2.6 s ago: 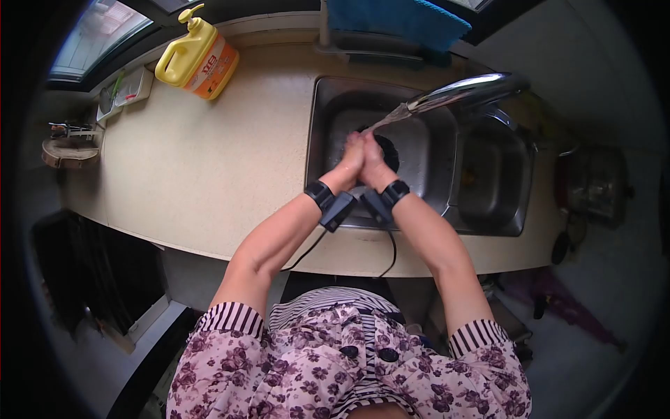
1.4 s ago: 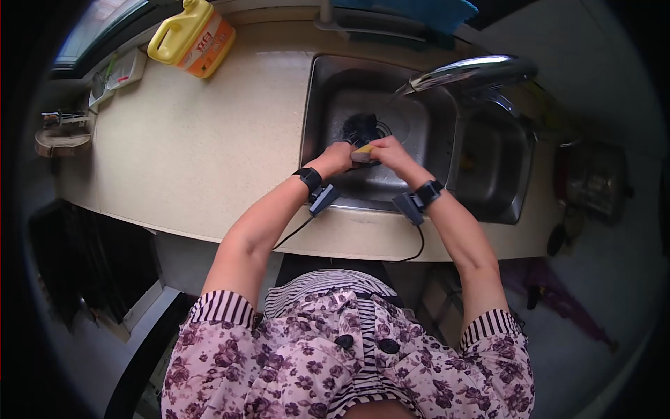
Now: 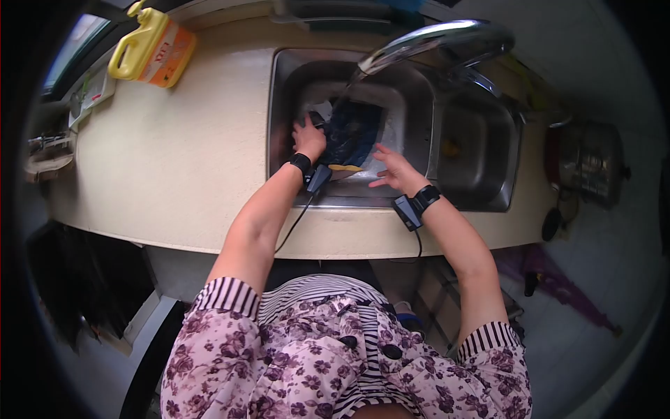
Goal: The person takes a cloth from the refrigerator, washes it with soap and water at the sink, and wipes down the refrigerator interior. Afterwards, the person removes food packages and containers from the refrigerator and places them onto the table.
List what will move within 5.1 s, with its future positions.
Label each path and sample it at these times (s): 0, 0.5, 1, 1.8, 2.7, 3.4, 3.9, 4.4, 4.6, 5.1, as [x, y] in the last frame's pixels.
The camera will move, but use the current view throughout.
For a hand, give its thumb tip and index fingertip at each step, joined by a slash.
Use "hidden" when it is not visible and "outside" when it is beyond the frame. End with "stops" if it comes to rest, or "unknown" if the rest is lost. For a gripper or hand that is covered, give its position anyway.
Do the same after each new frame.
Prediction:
blue and grey patterned cloth: [351, 134] [352, 141] [376, 156] [359, 163] [338, 140] [381, 157] [362, 163] [363, 169] [364, 165] [371, 119]
left hand: [324, 128]/[311, 112] [327, 123]/[316, 114] [386, 148]/[386, 147] [343, 139]/[337, 138] [337, 126]/[326, 114] [386, 134]/[380, 140] [354, 140]/[351, 127] [337, 166]/[347, 150] [338, 162]/[349, 149] [340, 113]/[331, 110]
right hand: [373, 151]/[376, 142] [372, 153]/[377, 150] [383, 126]/[366, 137] [367, 137]/[359, 141] [381, 151]/[386, 153] [377, 135]/[364, 137] [374, 138]/[366, 142] [382, 165]/[382, 154] [387, 156]/[387, 147] [420, 115]/[419, 107]

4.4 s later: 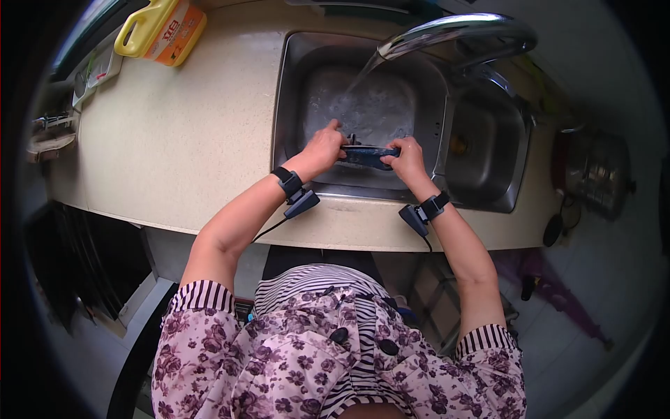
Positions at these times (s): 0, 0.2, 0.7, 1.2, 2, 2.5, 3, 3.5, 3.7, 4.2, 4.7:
blue and grey patterned cloth: [366, 156] [368, 152] [374, 101] [361, 122] [363, 134] [390, 141] [364, 149] [358, 139] [359, 131] [364, 128] [392, 147]
left hand: [340, 151]/[351, 136] [342, 147]/[354, 134] [343, 94]/[334, 91] [350, 152]/[349, 143] [363, 129]/[354, 114] [397, 136]/[397, 136] [358, 112]/[357, 109] [325, 120]/[315, 111] [340, 118]/[329, 104] [371, 125]/[359, 112] [400, 134]/[395, 137]
right hand: [386, 154]/[387, 143] [391, 145]/[393, 135] [425, 102]/[425, 92] [405, 142]/[404, 127] [392, 133]/[384, 144] [389, 119]/[373, 124] [375, 124]/[365, 126] [395, 139]/[411, 123] [386, 142]/[403, 131] [394, 126]/[393, 139] [391, 118]/[378, 128]

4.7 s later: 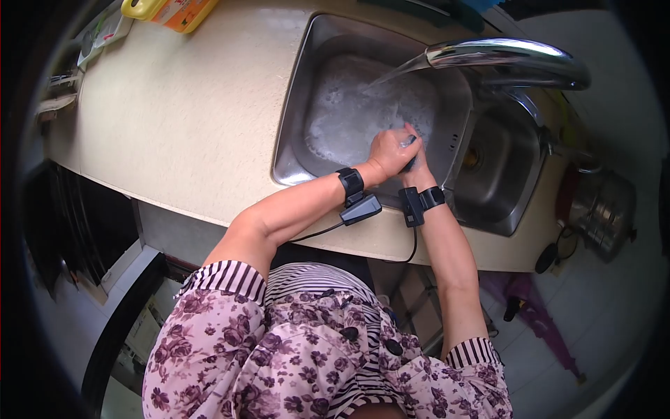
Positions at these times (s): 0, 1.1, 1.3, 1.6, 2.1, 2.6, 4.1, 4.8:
blue and grey patterned cloth: [409, 150] [377, 110] [377, 118] [386, 125] [394, 127] [402, 133] [376, 69] [397, 90]
left hand: [421, 139]/[414, 140] [361, 145]/[365, 127] [352, 109]/[348, 90] [375, 110]/[363, 103] [398, 124]/[388, 115] [412, 130]/[407, 131] [374, 78]/[360, 69] [401, 78]/[397, 66]
right hand: [412, 120]/[397, 128] [430, 131]/[427, 131] [412, 142]/[410, 147] [386, 132]/[386, 136] [412, 123]/[391, 130] [400, 113]/[383, 116] [383, 69]/[387, 51] [415, 65]/[413, 60]

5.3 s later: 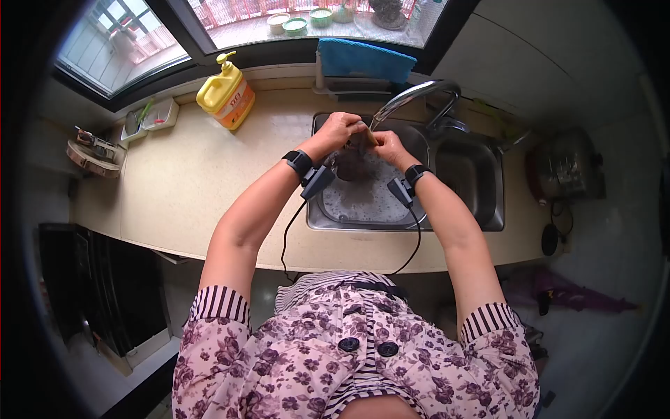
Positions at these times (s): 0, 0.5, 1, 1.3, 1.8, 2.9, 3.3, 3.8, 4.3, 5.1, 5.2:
blue and grey patterned cloth: [357, 155] [355, 149] [359, 153] [352, 139] [370, 154] [366, 163] [358, 168] [367, 155] [357, 149] [370, 149] [370, 153]
left hand: [365, 125]/[357, 127] [345, 116]/[340, 122] [361, 120]/[356, 129] [360, 120]/[358, 126] [370, 130]/[375, 138] [374, 154]/[371, 147] [359, 151]/[354, 151] [348, 163]/[356, 140] [353, 139]/[358, 143] [363, 156]/[350, 150] [350, 153]/[340, 149]
right hand: [367, 145]/[365, 141] [375, 124]/[377, 128] [369, 115]/[364, 122] [367, 120]/[358, 126] [369, 136]/[355, 142] [365, 150]/[351, 156] [360, 157]/[351, 160] [381, 131]/[370, 138] [370, 140]/[366, 137] [394, 143]/[377, 128] [401, 142]/[385, 125]

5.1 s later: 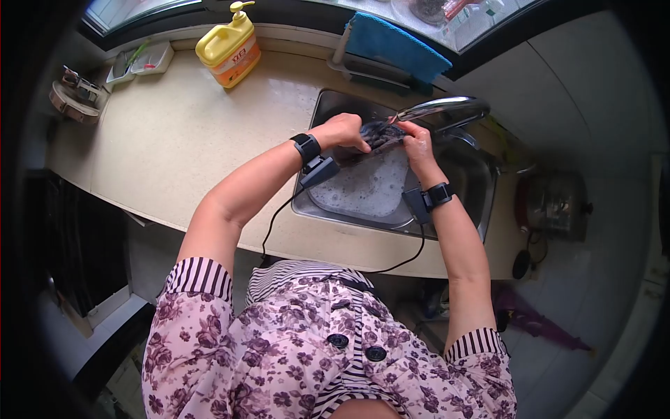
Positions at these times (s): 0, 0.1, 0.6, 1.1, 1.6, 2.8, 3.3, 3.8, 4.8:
blue and grey patterned cloth: [377, 137] [375, 141] [369, 144] [364, 132] [371, 151] [362, 165] [362, 173] [364, 167] hidden
left hand: [367, 144]/[354, 134] [354, 137]/[343, 130] [344, 134]/[339, 127] [364, 109]/[370, 119] [377, 139]/[378, 133] [356, 139]/[355, 144] [319, 138]/[358, 144] [303, 136]/[352, 132] [351, 134]/[346, 148]
right hand: [403, 137]/[389, 118] [410, 138]/[397, 116] [417, 136]/[406, 129] [369, 138]/[362, 121] [456, 139]/[442, 143] [376, 158]/[363, 162] [377, 162]/[347, 167] [384, 162]/[352, 155] [351, 178]/[354, 153]

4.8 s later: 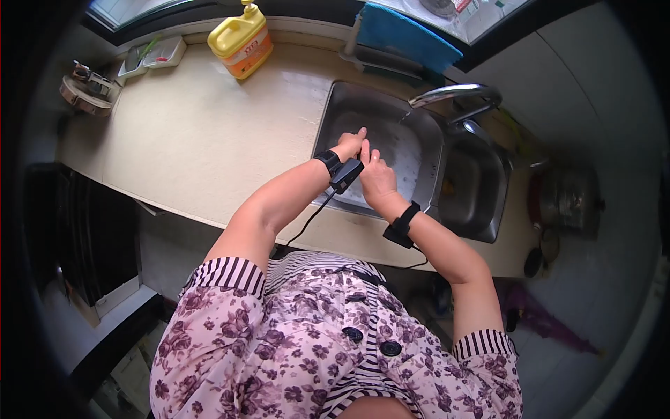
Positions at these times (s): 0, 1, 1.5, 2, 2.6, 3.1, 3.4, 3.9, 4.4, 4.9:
blue and grey patterned cloth: hidden [380, 173] [395, 165] [395, 163] [379, 159] [244, 167] [182, 182] [141, 294] [169, 380] [199, 418]
left hand: [367, 125]/[362, 140] [372, 165]/[380, 158] [388, 180]/[391, 170] [393, 181]/[391, 173] [379, 168]/[371, 144] [226, 161]/[227, 157] [166, 190]/[158, 185] [131, 311]/[132, 312] [187, 370]/[190, 366] outside
right hand: [367, 169]/[371, 143] [374, 183]/[377, 172] [406, 165]/[406, 158] [403, 157]/[404, 151] [382, 173]/[388, 156] [251, 169]/[257, 162] [182, 167]/[186, 174] [131, 296]/[139, 290] [153, 399]/[161, 397] [187, 418]/[188, 418]

